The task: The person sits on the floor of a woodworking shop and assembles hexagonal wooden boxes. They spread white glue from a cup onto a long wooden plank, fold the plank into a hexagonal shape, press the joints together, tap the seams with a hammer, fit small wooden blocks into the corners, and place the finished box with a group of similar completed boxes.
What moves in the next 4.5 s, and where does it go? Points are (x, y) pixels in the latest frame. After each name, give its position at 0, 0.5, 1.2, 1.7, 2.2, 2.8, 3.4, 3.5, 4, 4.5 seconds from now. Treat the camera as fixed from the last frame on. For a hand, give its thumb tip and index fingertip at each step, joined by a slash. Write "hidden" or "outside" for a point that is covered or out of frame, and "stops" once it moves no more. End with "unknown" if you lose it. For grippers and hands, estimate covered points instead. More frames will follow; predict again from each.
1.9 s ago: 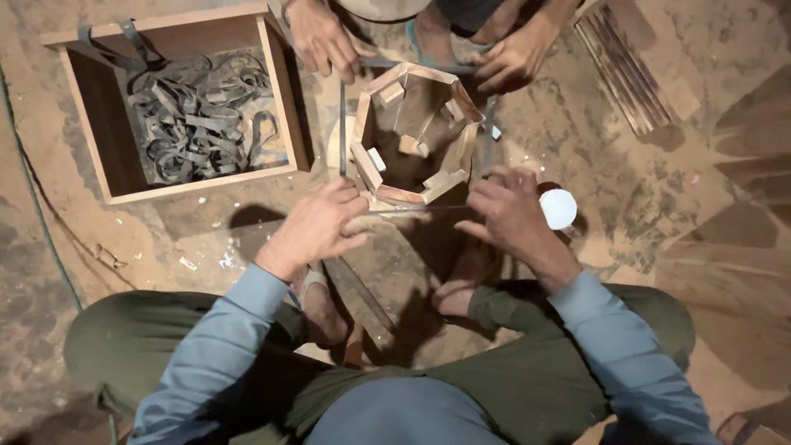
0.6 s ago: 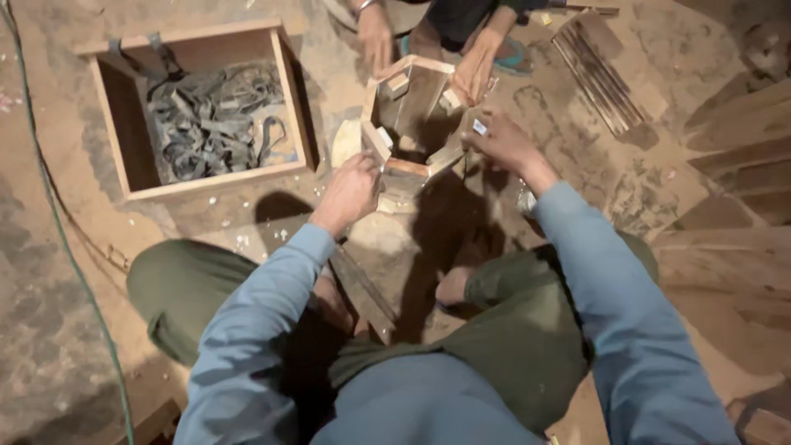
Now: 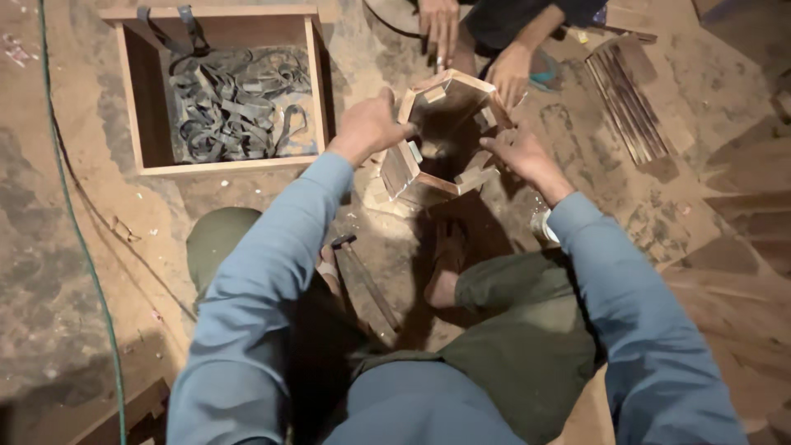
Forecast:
octagonal wooden box: (445, 138) (455, 136) (244, 201) (206, 243) (192, 241) (194, 240) (198, 240) (196, 239) (196, 242) (201, 238)
hammer with wooden handle: (363, 277) (363, 277) (363, 277) (363, 277) (353, 266) (274, 189) (247, 162) (235, 164) (290, 214) (323, 204)
left hand: (411, 129)/(386, 109) (412, 124)/(397, 117) (189, 229)/(170, 242) (172, 277)/(166, 289) (169, 289)/(142, 286) (176, 277)/(141, 253) (180, 273)/(140, 237) stops
right hand: (487, 144)/(498, 130) (502, 144)/(519, 116) (312, 166)/(302, 123) (272, 184)/(274, 178) (343, 271)/(358, 260) (313, 204)/(316, 200) (278, 187)/(279, 176) (278, 200)/(277, 185) (345, 231)/(343, 218) (372, 246)/(378, 234)

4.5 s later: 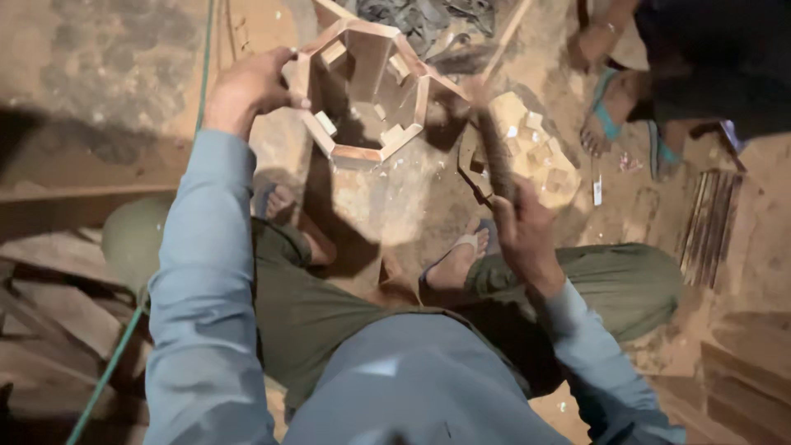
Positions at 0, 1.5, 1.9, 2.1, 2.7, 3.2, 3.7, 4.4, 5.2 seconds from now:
octagonal wooden box: (362, 94) (346, 96) (340, 100) (340, 100) (349, 93) (363, 95) (364, 89) (362, 104) (364, 109)
hammer with wooden handle: (492, 138) (389, 167) (352, 124) (348, 105) (398, 49) (487, 38) (506, 84) (505, 108) (540, 76)
black rubber band: hidden hidden hidden hidden hidden hidden (353, 31) (348, 52) hidden
left hand: (302, 107)/(291, 57) (313, 95)/(296, 53) unknown
right hand: (499, 200)/(505, 194) (411, 217)/(415, 192) (388, 179)/(392, 157) (383, 165)/(388, 144) (429, 99)/(429, 89) (503, 89)/(491, 101) (488, 141)/(494, 130) (462, 167)/(470, 148) (497, 136)/(502, 123)

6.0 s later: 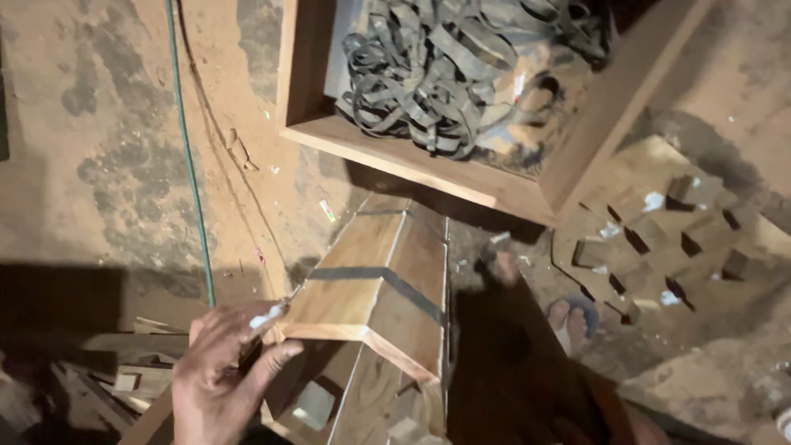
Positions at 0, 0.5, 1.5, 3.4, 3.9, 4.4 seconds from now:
octagonal wooden box: (365, 328) (362, 338) (353, 328) hidden (322, 414) (340, 382)
hammer with wooden handle: (531, 315) (537, 320) (521, 301) (330, 388) (426, 364) (433, 379)
left hand: (296, 350)/(275, 308) (302, 342)/(279, 308) (279, 294)/(272, 268) unknown
right hand: (556, 410)/(571, 353) (570, 408)/(577, 345) (528, 340)/(527, 311) outside/(392, 427) (476, 417)/(481, 406) (494, 425)/(494, 433)

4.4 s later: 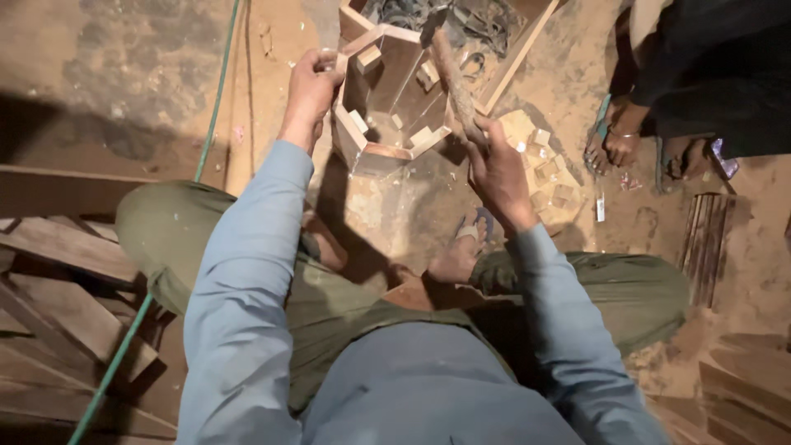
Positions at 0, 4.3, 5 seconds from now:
hammer with wooden handle: (455, 87) (389, 199) (403, 198)
right hand: (471, 147)/(480, 122) (399, 190)/(400, 192) (422, 98)/(436, 87)

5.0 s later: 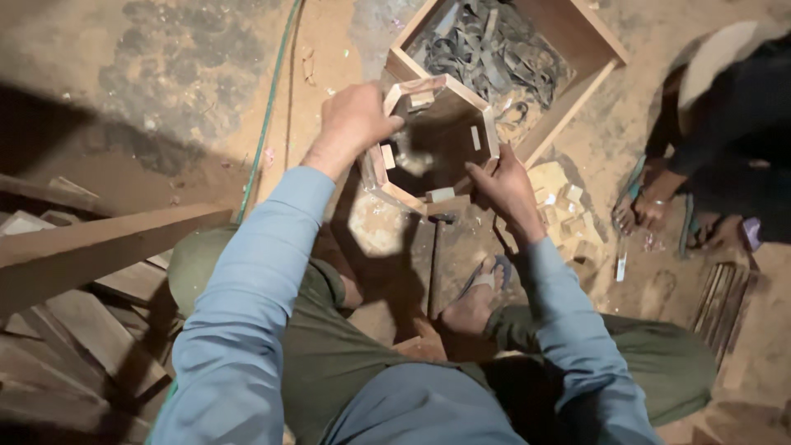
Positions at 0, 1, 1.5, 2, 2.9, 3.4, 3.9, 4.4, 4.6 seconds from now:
octagonal wooden box: (433, 146) (434, 174) (436, 164) (460, 141) outside outside outside outside outside
left hand: (391, 122)/(380, 106) (389, 148)/(383, 150) (381, 144)/(379, 139) (399, 332)/(407, 335) outside outside outside outside outside
right hand: (469, 165)/(484, 153) (466, 184)/(484, 177) (477, 155)/(501, 149) (562, 108)/(571, 67) outside outside outside outside outside

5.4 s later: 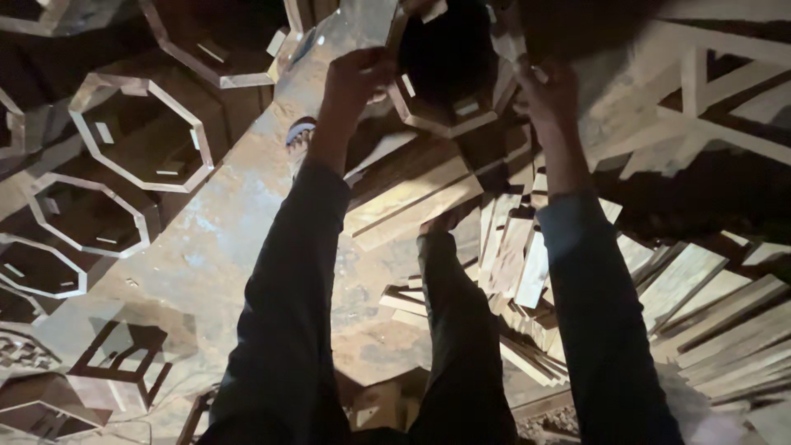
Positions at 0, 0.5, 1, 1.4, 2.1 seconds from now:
octagonal wooden box: (450, 64) (452, 53) (459, 64) (459, 60) (470, 70)
left hand: (398, 57)/(398, 46) (399, 57)/(381, 45) (397, 72)/(392, 23) (402, 61)/(408, 11) (303, 199)/(281, 194)
right hand: (499, 23)/(514, 29) (501, 16)/(514, 29) (481, 74)/(508, 52) (484, 74)/(492, 64) (578, 322)/(585, 341)

